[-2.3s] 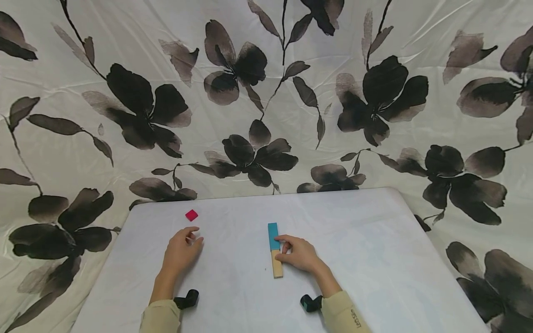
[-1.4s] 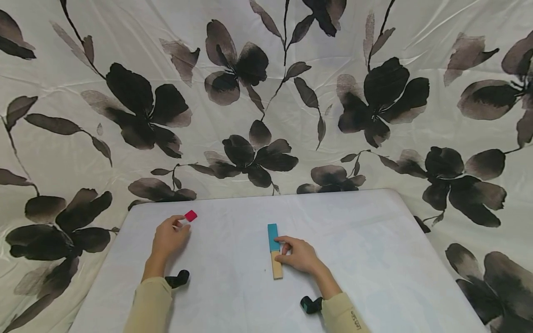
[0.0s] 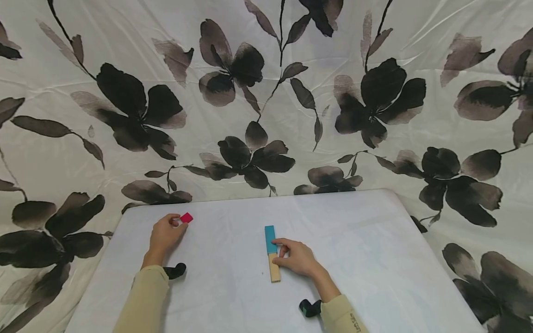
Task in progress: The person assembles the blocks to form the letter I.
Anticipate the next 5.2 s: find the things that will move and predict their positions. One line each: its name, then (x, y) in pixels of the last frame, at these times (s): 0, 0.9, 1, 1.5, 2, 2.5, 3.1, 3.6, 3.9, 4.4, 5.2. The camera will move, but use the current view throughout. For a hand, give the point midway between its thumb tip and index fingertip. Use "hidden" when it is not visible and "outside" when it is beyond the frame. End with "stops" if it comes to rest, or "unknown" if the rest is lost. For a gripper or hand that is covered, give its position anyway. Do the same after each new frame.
small red square block: (187, 218) (187, 218) (188, 218) (192, 218) (200, 219) (211, 219) (223, 219) (233, 218) (238, 217) (246, 215) (254, 217)
left hand: (177, 219) (178, 219) (179, 218) (183, 218) (192, 218) (203, 218) (215, 218) (224, 217) (229, 217) (236, 216) (245, 216)

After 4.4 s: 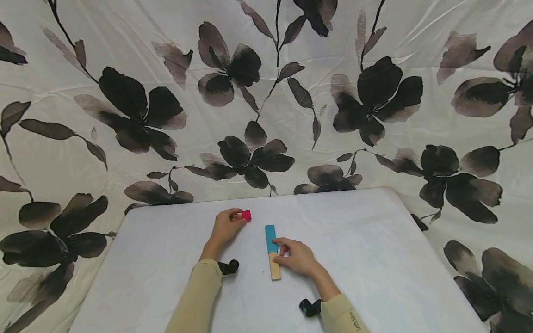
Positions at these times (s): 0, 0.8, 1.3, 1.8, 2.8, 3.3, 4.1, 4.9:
small red square block: (247, 215) (255, 217) (259, 216) (262, 216) (267, 217) stops
left hand: (237, 215) (246, 216) (250, 215) (253, 215) (257, 216) stops

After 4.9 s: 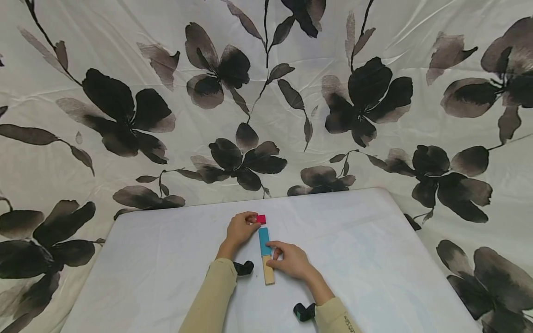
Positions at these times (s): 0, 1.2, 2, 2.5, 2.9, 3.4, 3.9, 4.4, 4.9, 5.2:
left hand: (252, 218) (252, 218) (252, 218) (252, 218) (252, 218) (251, 218) (248, 221) (244, 228) (240, 236) (237, 241)

